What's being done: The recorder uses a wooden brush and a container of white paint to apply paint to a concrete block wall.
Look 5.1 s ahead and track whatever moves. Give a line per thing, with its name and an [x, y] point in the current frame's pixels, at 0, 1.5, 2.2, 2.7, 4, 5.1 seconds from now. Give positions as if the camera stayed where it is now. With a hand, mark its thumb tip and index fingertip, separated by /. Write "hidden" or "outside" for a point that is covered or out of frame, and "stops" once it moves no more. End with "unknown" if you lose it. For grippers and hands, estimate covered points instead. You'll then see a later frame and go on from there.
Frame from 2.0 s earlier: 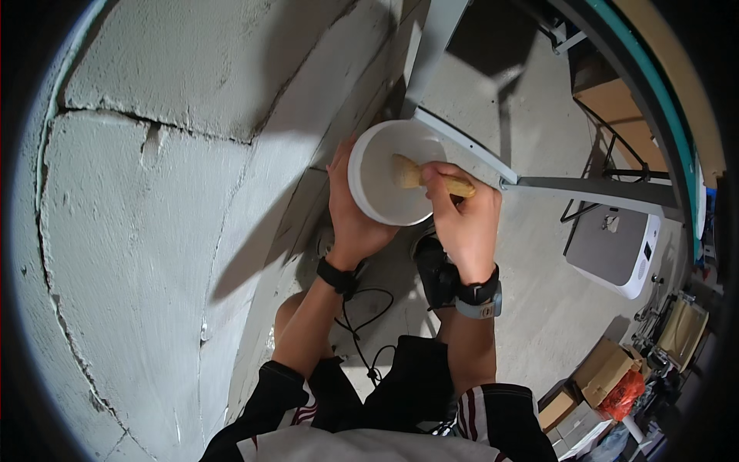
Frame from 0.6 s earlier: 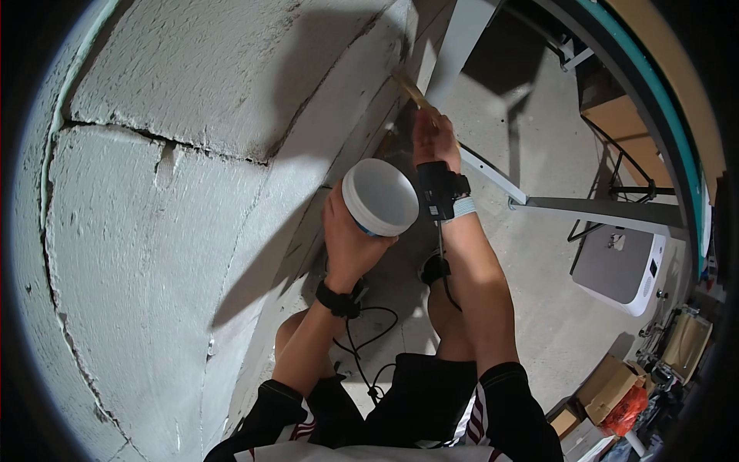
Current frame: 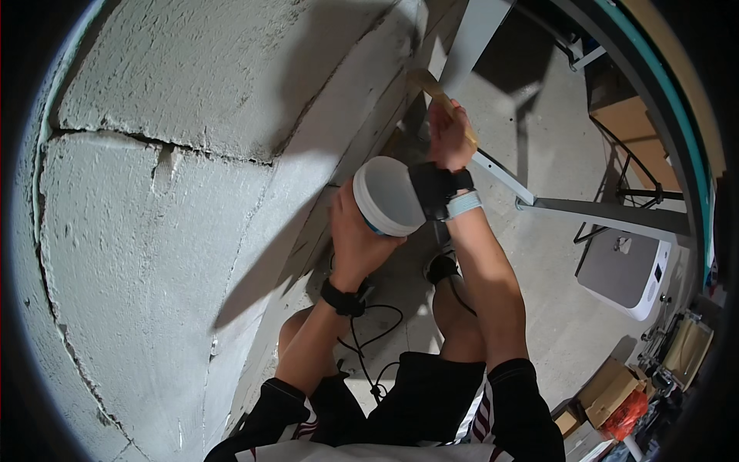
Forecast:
white plastic paint tub: [388, 198] [394, 200] [396, 204] [398, 204] [402, 210] [410, 215]
wooden paintbrush: [440, 102] [445, 91] [429, 129] [444, 113] [420, 139] [441, 108]
left hand: [401, 234]/[362, 177] [402, 235]/[369, 180] [403, 237]/[372, 182] [404, 238]/[373, 181] [409, 243]/[379, 184] [409, 254]/[393, 190]
right hand: [461, 106]/[450, 97] [450, 102]/[448, 92] [438, 135]/[431, 123] [453, 114]/[447, 104] [444, 134]/[431, 129] [456, 112]/[445, 106]

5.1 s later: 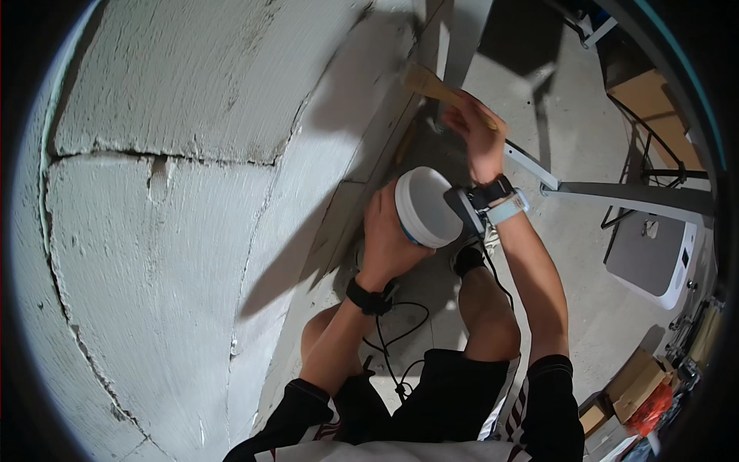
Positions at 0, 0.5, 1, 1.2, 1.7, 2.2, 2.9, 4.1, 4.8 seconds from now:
wooden paintbrush: [449, 96] [437, 70] [437, 73] [461, 79] [449, 62] [435, 68] [436, 96] [433, 96] [450, 109]
right hand: [465, 98]/[454, 93] [448, 77]/[441, 69] [448, 83]/[442, 73] [469, 91]/[459, 78] [453, 76]/[449, 60] [439, 86]/[440, 66] [440, 105]/[441, 91] [449, 111]/[440, 97] [476, 121]/[461, 108]

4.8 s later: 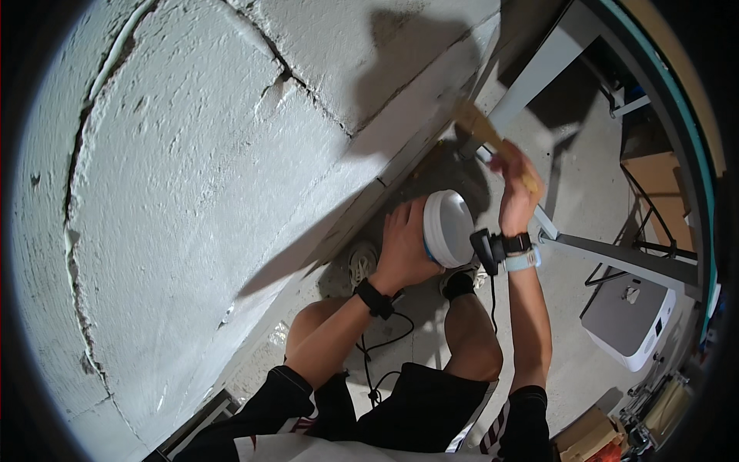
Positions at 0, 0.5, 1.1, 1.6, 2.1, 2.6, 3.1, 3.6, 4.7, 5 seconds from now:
white plastic paint tub: [447, 229] [447, 232] [445, 230] [445, 229] [445, 230] [449, 231] [437, 237] [435, 251] [438, 258] [438, 244]
wooden paintbrush: [494, 141] [485, 124] [476, 135] [475, 143] [483, 107] [500, 115] [478, 153] [453, 184] [498, 112] [485, 122]
left hand: [440, 264]/[431, 199] [441, 265]/[431, 201] [439, 265]/[429, 198] [438, 262]/[428, 197] [438, 264]/[427, 199] [440, 264]/[433, 200] [428, 270]/[420, 207] [425, 284]/[417, 221] [426, 288]/[422, 227] [427, 277]/[421, 214]
right hand: [515, 159]/[503, 143] [496, 148]/[496, 127] [481, 148]/[480, 131] [480, 159]/[477, 143] [482, 118]/[487, 105] [503, 137]/[506, 118] [485, 169]/[482, 153] [472, 195]/[464, 179] [500, 126]/[503, 111] [490, 139]/[489, 123]

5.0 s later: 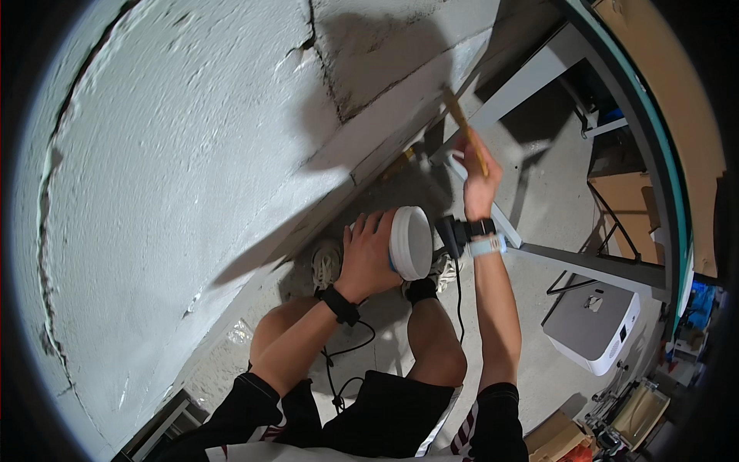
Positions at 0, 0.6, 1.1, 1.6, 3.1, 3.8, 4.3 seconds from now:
white plastic paint tub: [410, 243] [416, 223] [437, 207] [438, 225] [435, 225] [434, 229] [416, 202]
wooden paintbrush: [465, 128] [459, 148] [531, 241] [449, 267] [429, 242] [440, 254] [457, 222]
left hand: [397, 275]/[396, 211] [405, 257]/[405, 195] [438, 242]/[412, 168] [439, 259]/[411, 185] [436, 254]/[414, 186] [433, 257]/[421, 192] [425, 247]/[390, 172]
right hand: [469, 145]/[469, 129] [471, 168]/[466, 148] [580, 288]/[555, 264] [462, 266]/[458, 260] [449, 274]/[437, 254] [447, 260]/[441, 250] [508, 244]/[495, 232]

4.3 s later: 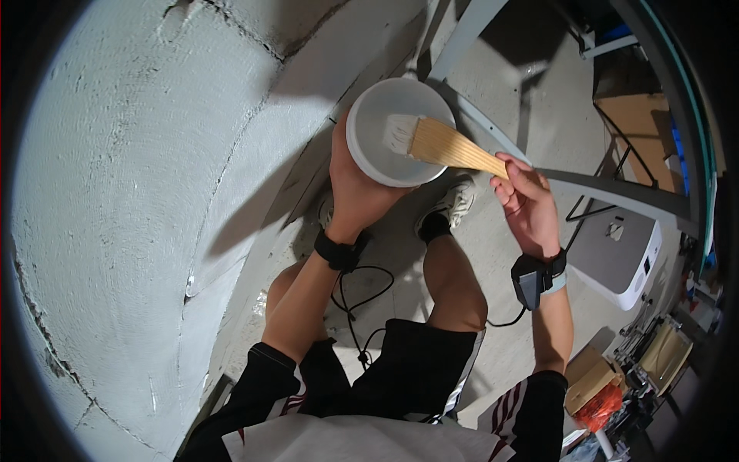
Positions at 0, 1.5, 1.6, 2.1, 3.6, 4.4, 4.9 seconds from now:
white plastic paint tub: [400, 133] [396, 138] [398, 139] [400, 140] [407, 146] stops
wooden paintbrush: [450, 148] [457, 25] [461, 19] [464, 13] [446, 19] outside [455, 19]
left hand: [420, 180]/[363, 106] [404, 181]/[375, 113] [404, 181]/[375, 113] [405, 182]/[380, 113] [410, 188]/[389, 122] stops
right hand: [512, 165]/[495, 154] [458, 43]/[462, 29] [463, 39]/[468, 25] [459, 29]/[467, 12] [444, 37]/[448, 19] [460, 18]/[467, 1] [458, 30]/[460, 18]

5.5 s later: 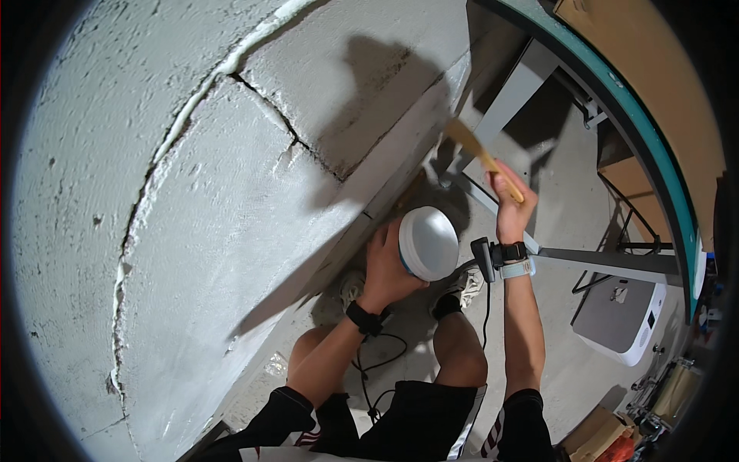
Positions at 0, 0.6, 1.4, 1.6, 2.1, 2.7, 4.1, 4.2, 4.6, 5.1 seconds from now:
white plastic paint tub: [428, 244] [428, 248] [427, 249] [424, 250] [423, 248] [420, 250] [425, 257] stops
wooden paintbrush: [482, 157] [481, 139] [480, 147] [461, 152] [459, 151] [440, 182] [487, 139] [493, 112] [498, 112] [490, 127]
left hand: [424, 280]/[407, 219] [425, 283]/[414, 222] [422, 283]/[415, 227] [418, 284]/[413, 228] [420, 283]/[411, 225] [415, 284]/[408, 229] [418, 292]/[414, 228] stops
right hand: [495, 174]/[495, 159] [482, 157]/[488, 143] [482, 166]/[488, 154] [461, 169]/[465, 154] [462, 166]/[464, 154] [452, 194]/[450, 182] [488, 155]/[492, 140] [486, 134]/[492, 119] [493, 134]/[504, 117] [491, 153]/[495, 137]

